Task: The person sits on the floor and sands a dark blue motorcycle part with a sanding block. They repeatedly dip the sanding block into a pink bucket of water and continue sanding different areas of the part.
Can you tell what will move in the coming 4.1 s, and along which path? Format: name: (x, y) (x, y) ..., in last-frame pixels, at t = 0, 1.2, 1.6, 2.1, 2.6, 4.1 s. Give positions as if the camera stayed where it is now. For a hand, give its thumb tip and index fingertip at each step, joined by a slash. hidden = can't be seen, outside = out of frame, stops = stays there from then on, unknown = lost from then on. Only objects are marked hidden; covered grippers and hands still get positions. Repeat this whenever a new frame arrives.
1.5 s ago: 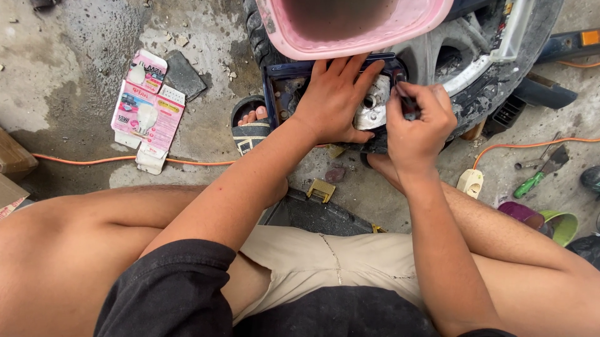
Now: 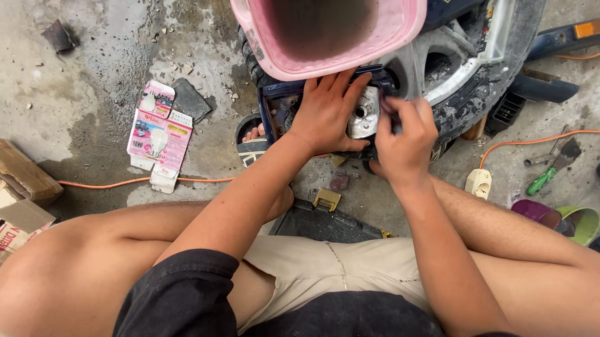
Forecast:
maroon sanding block: (392, 112) (392, 119) (393, 107) (406, 100) (395, 124) (392, 129)
right hand: (383, 109)/(386, 101) (388, 118)/(389, 107) (387, 106)/(385, 99) (397, 101)/(404, 100) (387, 122)/(391, 116) (385, 127)/(390, 123)

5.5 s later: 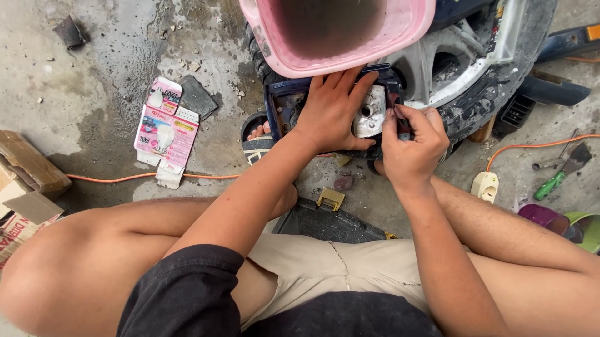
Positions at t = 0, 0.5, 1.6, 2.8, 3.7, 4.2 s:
dark blue motorcycle part: (333, 110) (334, 110) (335, 111) (335, 95) (340, 84) (342, 96)
maroon sanding block: (400, 114) (401, 112) (414, 119) (407, 124) (413, 111) (419, 115)
left hand: (368, 140)/(371, 71) (369, 139)/(371, 71) (366, 141)/(374, 71) (363, 93)/(386, 80) (371, 89)/(391, 58) (366, 102)/(391, 67)
right hand: (391, 114)/(397, 106) (392, 112)/(397, 105) (420, 142)/(407, 114) (406, 130)/(395, 125) (409, 128)/(397, 118) (413, 131)/(403, 120)

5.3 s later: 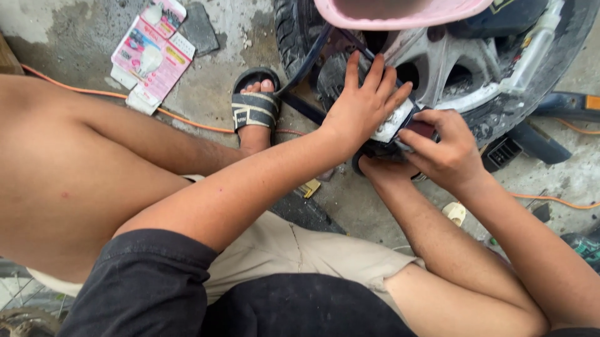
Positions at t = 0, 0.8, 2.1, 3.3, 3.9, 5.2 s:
maroon sanding block: (418, 133) (410, 140) (416, 134) (421, 122) (428, 120) (428, 122)
right hand: (409, 145)/(404, 132) (404, 145)/(398, 137) (409, 145)/(400, 131) (419, 139)/(406, 126) (419, 130)/(418, 117) (428, 137)/(418, 120)

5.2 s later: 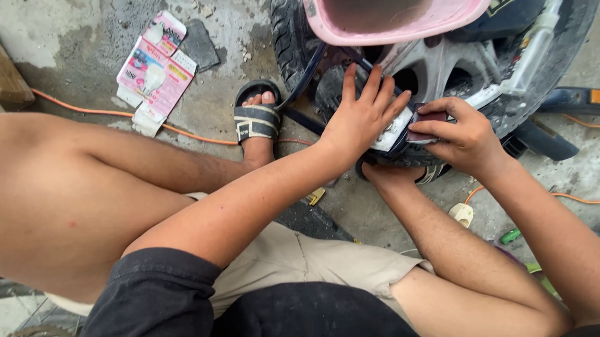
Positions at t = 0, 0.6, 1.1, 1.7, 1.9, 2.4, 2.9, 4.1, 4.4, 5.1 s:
maroon sanding block: (426, 127) (430, 130) (424, 128) (418, 136) (415, 142) (417, 141) (422, 129) (424, 129) (417, 135) (419, 141)
right hand: (426, 142)/(415, 126) (422, 140)/(418, 131) (420, 139)/(414, 124) (415, 146)/(410, 134) (409, 145)/(408, 138) (412, 148)/(408, 136) (415, 140)/(413, 128) (421, 138)/(419, 126) (416, 143)/(417, 134) (411, 145)/(413, 140)

